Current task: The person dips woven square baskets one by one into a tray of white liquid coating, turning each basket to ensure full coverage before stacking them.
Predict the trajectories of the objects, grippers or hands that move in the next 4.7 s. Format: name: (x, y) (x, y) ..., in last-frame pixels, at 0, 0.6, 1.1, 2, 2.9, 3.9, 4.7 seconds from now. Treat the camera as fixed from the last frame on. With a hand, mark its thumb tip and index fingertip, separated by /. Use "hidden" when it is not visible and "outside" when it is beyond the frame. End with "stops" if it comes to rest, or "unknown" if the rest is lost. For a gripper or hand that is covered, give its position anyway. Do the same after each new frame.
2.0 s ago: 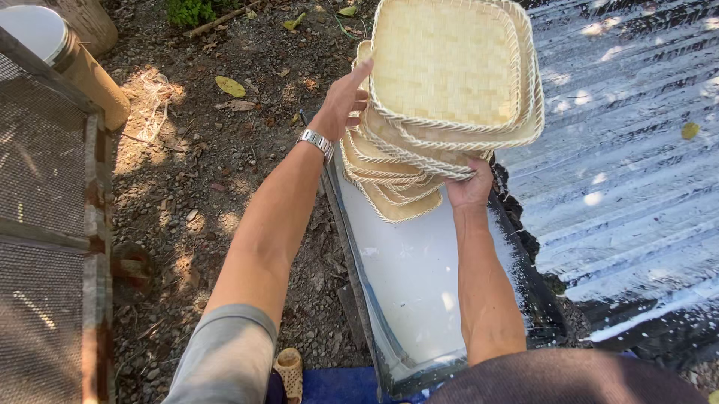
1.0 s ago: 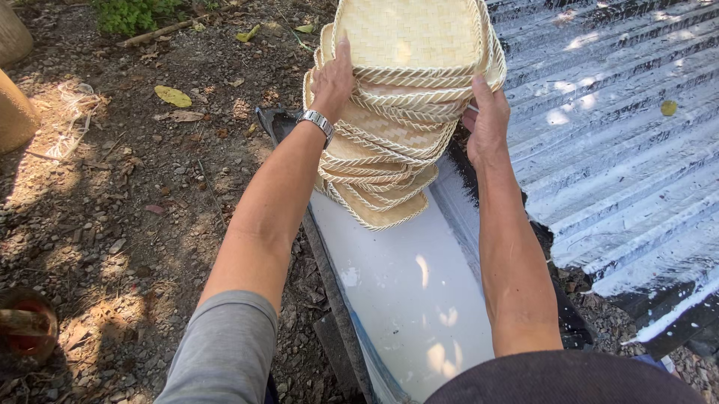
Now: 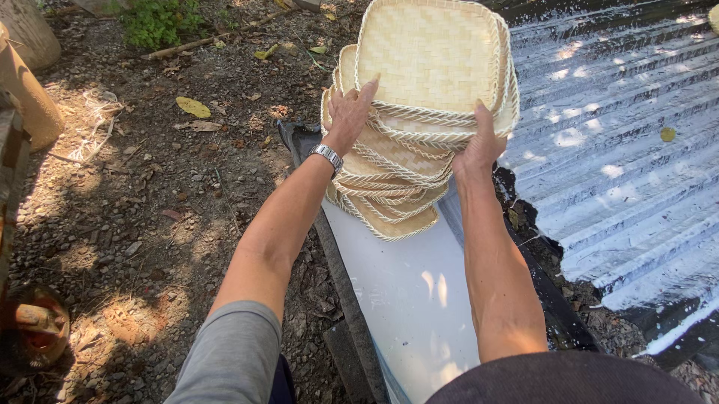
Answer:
bunch of woven square baskets: (433, 62) (521, 297) (464, 343) (423, 326) (433, 338) (425, 336) (444, 324)
left hand: (370, 99)/(376, 85) (423, 275)/(425, 225) (382, 289)/(408, 305) (402, 336)/(386, 319) (417, 387)/(418, 325) (403, 354)/(403, 303) (418, 336)/(405, 302)
right hand: (475, 106)/(490, 98) (598, 349)/(587, 304) (526, 371)/(521, 352) (406, 375)/(413, 356) (420, 355)/(448, 323) (451, 338)/(461, 335) (471, 309)/(482, 304)

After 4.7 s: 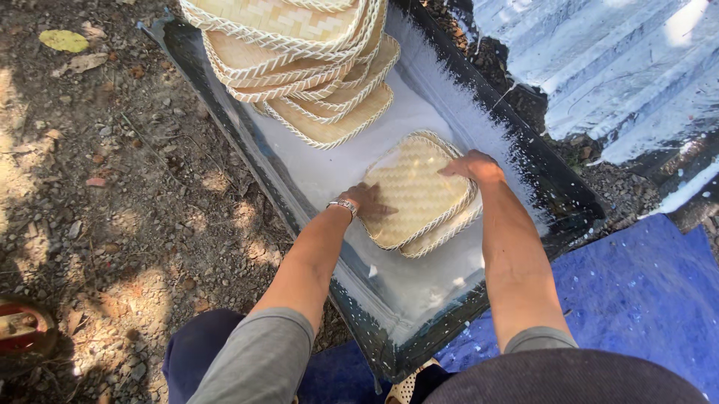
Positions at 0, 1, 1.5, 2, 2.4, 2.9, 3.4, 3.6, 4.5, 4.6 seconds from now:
bunch of woven square baskets: (418, 193) (414, 176) (405, 182) (432, 195) (417, 219) (413, 200) (383, 199) (391, 199) (382, 206) (384, 207)
left hand: (392, 213)/(376, 183) (371, 196)/(369, 200) (363, 187)/(354, 188) (387, 197)/(369, 136) (394, 198)/(376, 140) (392, 184)/(361, 169) (363, 187)/(335, 176) (387, 179)/(357, 159) stops
right hand: (442, 170)/(457, 160) (443, 168)/(471, 171) (420, 180)/(456, 149) (465, 200)/(482, 170) (455, 209)/(465, 170) (411, 211)/(436, 204) (388, 212)/(404, 199) (393, 210)/(407, 214) (432, 195)/(431, 198) (448, 198)/(441, 198)

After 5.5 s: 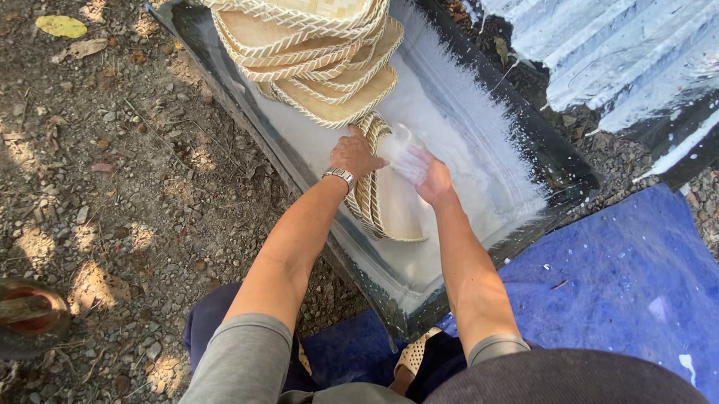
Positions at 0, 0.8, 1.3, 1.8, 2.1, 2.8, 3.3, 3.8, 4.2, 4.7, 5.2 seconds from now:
bunch of woven square baskets: (384, 185) (409, 190) (410, 189) (431, 180) (470, 129) outside outside outside outside outside hidden
bunch of woven square baskets: hidden hidden hidden outside outside outside outside outside outside outside (452, 157)
left hand: (385, 163)/(347, 131) (387, 182)/(394, 138) (381, 192)/(374, 150) (359, 154)/(340, 115) (353, 156)/(334, 131) (354, 164)/(339, 143) (356, 159)/(343, 140) (345, 153)/(332, 132) (328, 145)/(315, 121) (314, 134)/(292, 107) (313, 137)/(292, 112)
right hand: (422, 150)/(410, 149) (427, 177)/(451, 128) (421, 205)/(418, 146) (458, 167)/(472, 107) (514, 124)/(570, 31) outside (685, 6)/outside (395, 103)/(413, 76) outside (388, 26)/(379, 6) (540, 178)/(536, 128)

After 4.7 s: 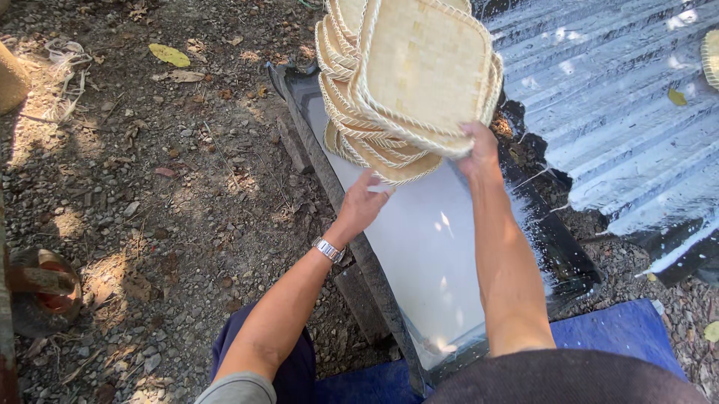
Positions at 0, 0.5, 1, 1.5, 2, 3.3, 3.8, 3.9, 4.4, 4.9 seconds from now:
bunch of woven square baskets: (427, 73) (510, 235) (462, 251) (456, 249) (441, 263) (425, 245) (425, 245) (424, 244) (430, 242) (448, 239)
left hand: (390, 191)/(374, 166) (391, 192)/(374, 170) (395, 195)/(381, 175) (398, 197)/(390, 180) (396, 201)/(390, 185) (405, 210)/(400, 191) (402, 210)/(398, 193) stops
right hand: (464, 128)/(457, 112) (574, 271)/(570, 230) (487, 272)/(518, 244) (481, 274)/(530, 265) (477, 285)/(479, 288) (445, 278)/(448, 279) (465, 255)/(458, 265) (462, 254)/(457, 267) (446, 269)/(452, 272) (466, 268)/(474, 267)

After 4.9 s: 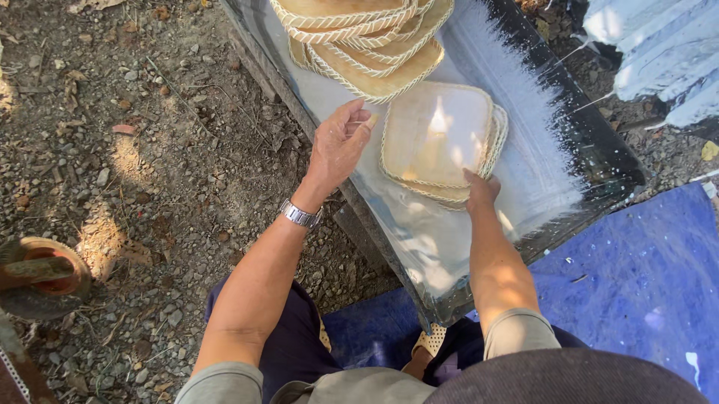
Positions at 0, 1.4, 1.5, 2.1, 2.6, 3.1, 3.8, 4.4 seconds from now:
bunch of woven square baskets: (440, 140) (425, 144) (423, 145) (426, 140) (451, 146) (412, 142) (472, 105) (481, 89)
left hand: (371, 123)/(362, 100) (400, 166)/(391, 168) (391, 171)/(388, 172) (396, 170)/(395, 172) (426, 153)/(408, 146) (390, 141)/(371, 114) (386, 145)/(373, 115) (392, 118)/(378, 108)
right hand: (464, 168)/(473, 165) (465, 155)/(458, 155) (468, 157)/(455, 156) (460, 160)/(451, 157) (478, 162)/(491, 131) (426, 176)/(422, 176) (508, 125)/(516, 93) (552, 161)/(604, 127)

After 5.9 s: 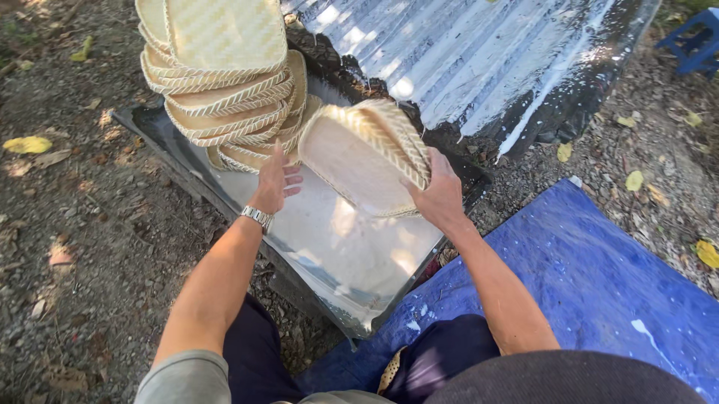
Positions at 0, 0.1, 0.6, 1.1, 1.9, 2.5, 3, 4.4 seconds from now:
bunch of woven square baskets: (362, 157) (369, 156) (478, 16) (523, 16) stops
single woven square basket: (225, 31) (225, 31) (225, 31) (225, 31) (225, 31) (225, 14) (320, 58) (368, 185)
left hand: (277, 144)/(289, 160) (279, 146)/(291, 162) (279, 149)/(292, 163) (277, 158)/(276, 160) (163, 132)/(164, 139) (179, 132)/(166, 126) (146, 43)/(136, 43) (162, 35)/(126, 6)
right hand: (403, 180)/(424, 149) (408, 179)/(426, 144) (546, 41)/outside (383, 161)/(385, 134) (248, 99)/(269, 70) (226, 71)/(226, 66) (320, 129)/(315, 121) (388, 217)/(384, 203)

